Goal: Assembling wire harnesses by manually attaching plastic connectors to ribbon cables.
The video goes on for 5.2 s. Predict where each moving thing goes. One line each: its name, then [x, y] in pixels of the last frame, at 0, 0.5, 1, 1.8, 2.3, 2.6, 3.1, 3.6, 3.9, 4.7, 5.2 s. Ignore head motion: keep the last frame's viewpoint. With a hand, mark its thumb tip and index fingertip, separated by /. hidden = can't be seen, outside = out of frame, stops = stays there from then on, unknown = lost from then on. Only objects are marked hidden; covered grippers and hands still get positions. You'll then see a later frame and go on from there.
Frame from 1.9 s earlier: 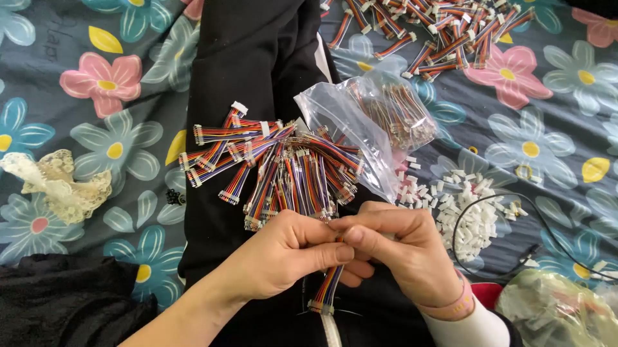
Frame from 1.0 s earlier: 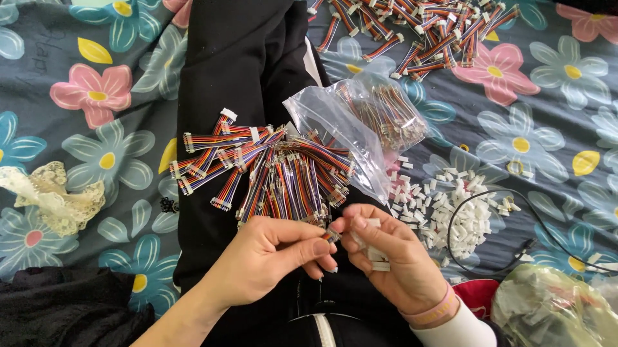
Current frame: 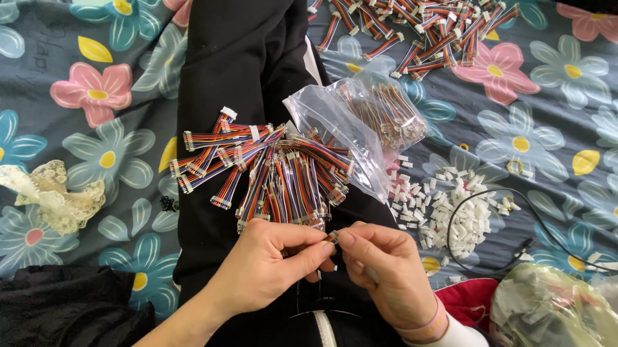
multicolored ribbon cable: [321, 249] [318, 253] [316, 260] [309, 267] [308, 264] [309, 262] [305, 252] [307, 254] [307, 251] [325, 233] [325, 235]
white plastic connector: [353, 229] [344, 233] [339, 248] [337, 255] [335, 258] [333, 259] [330, 240] [329, 240] [330, 240] [344, 230] [337, 233]
handful of white connectors: [370, 271] [370, 262] [361, 269] [369, 277] [378, 269] [373, 262] [365, 251] [361, 251] [361, 251] [373, 242] [365, 244]
left hand: [332, 248]/[334, 265] [330, 258]/[329, 275] [330, 267]/[336, 277] [325, 272]/[322, 286] [322, 273]/[320, 287] [322, 274]/[313, 283] [327, 251]/[314, 272] [321, 247]/[301, 269] [316, 247]/[289, 255] [327, 235]/[323, 232] [323, 234]/[333, 225]
right hand: [344, 237]/[338, 248] [353, 230]/[335, 218] [338, 245]/[327, 244] [341, 260]/[330, 259] [340, 263]/[325, 258] [337, 260]/[324, 253] [332, 244]/[325, 240] [329, 247]/[322, 242] [330, 245]/[320, 242] [342, 235]/[335, 228] [337, 237]/[328, 230]

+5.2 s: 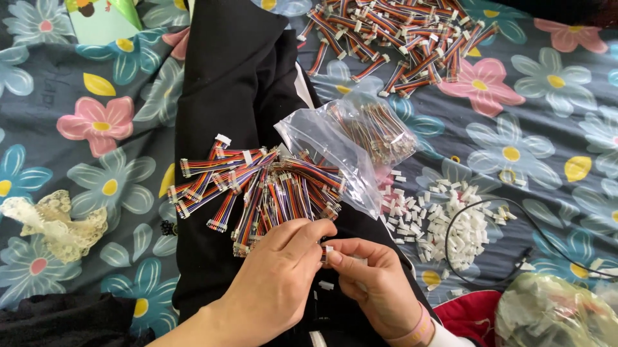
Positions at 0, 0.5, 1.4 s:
multicolored ribbon cable: [317, 254] [224, 137] [241, 138]
multicolored ribbon cable: hidden [324, 173] [307, 224]
white plastic connector: [328, 253] [238, 122] [247, 119]
left hand: [315, 254]/[325, 244] [227, 144]/[226, 132] [307, 209]/[328, 213]
right hand: [332, 256]/[323, 249] [340, 189]/[343, 173] [314, 261]/[310, 267]

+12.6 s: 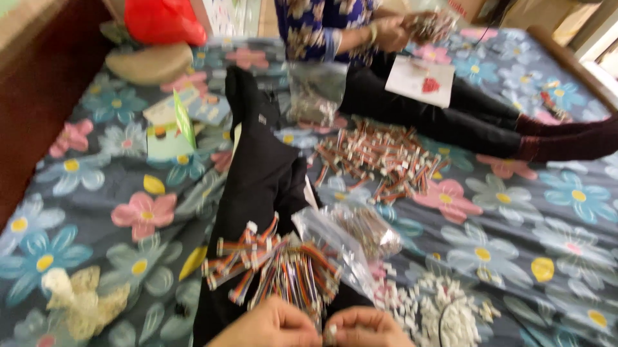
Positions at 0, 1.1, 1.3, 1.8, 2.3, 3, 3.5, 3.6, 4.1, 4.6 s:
multicolored ribbon cable: hidden [290, 333] [289, 332] [298, 330] [288, 337] [296, 326] [299, 327] [298, 327] [297, 324] [300, 321]
handful of white connectors: hidden [358, 315] [357, 314] [358, 318] [354, 322] [353, 320] [353, 322] [353, 322] [347, 326] [345, 323]

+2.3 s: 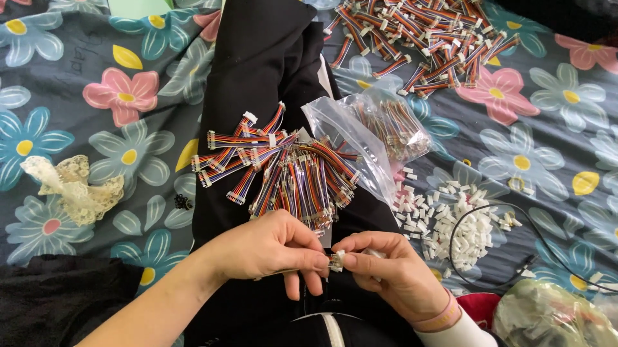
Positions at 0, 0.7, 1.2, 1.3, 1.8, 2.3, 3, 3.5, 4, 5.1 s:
multicolored ribbon cable: [297, 268] [307, 256] [310, 256] [309, 255] [308, 252] [311, 249] [311, 243] [263, 132] [264, 126] [264, 126]
multicolored ribbon cable: hidden hidden hidden hidden hidden hidden [338, 162] [331, 165] [330, 200] [318, 245]
white plastic connector: [339, 258] [337, 256] [339, 258] [338, 256] [331, 252] [331, 246] [332, 239] [277, 128] [245, 130] [245, 130]
handful of white connectors: [375, 254] [373, 252] [372, 252] [371, 252] [365, 256] [363, 253] [368, 247] [377, 191] [374, 233] [371, 251]
left hand: [328, 265]/[326, 278] [328, 265]/[319, 278] [330, 262]/[321, 279] [329, 260]/[320, 277] [325, 254]/[310, 274] [325, 254]/[317, 275] [325, 248]/[308, 267] [281, 153]/[284, 148] [349, 211]/[363, 211] [341, 235]/[345, 247]
right hand: [345, 260]/[337, 254] [339, 256]/[333, 252] [343, 259]/[337, 255] [340, 256]/[336, 253] [330, 254]/[324, 251] [330, 250]/[326, 247] [334, 244]/[327, 238] [354, 186]/[360, 193] [344, 228]/[340, 235] [355, 209]/[329, 210]

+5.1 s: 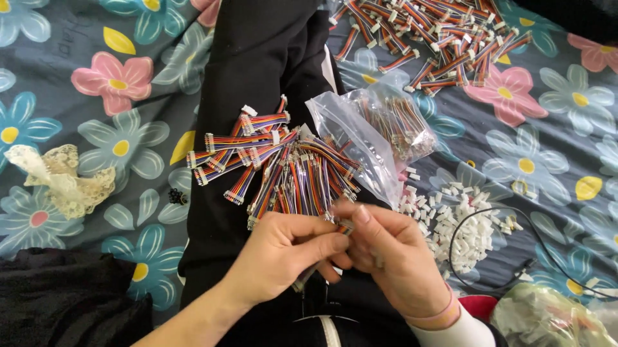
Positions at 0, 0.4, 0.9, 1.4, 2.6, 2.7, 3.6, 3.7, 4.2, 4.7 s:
multicolored ribbon cable: [323, 253] [326, 254] [327, 260] [322, 254] [319, 270] [319, 272] [293, 283] stops
white plastic connector: hidden hidden hidden [354, 255] [350, 262] [343, 267] [341, 267] [340, 267] stops
handful of white connectors: [377, 258] [370, 260] [372, 268] [374, 276] [373, 263] stops
left hand: [347, 242]/[351, 253] [333, 258]/[340, 263] [340, 265]/[352, 266] [333, 257]/[336, 273] [333, 277]/[333, 295] [332, 278]/[334, 296] [326, 283]/[321, 298] [324, 286]/[320, 301] [324, 284]/[321, 300] [321, 281]/[317, 295]
right hand: [362, 214]/[333, 212] [348, 239]/[340, 228] [344, 250]/[326, 245] [358, 259]/[328, 235] [348, 270]/[328, 235] [345, 273]/[327, 253] [345, 273]/[334, 267] [344, 274]/[336, 268] [342, 272]/[331, 266] [339, 278]/[332, 270]

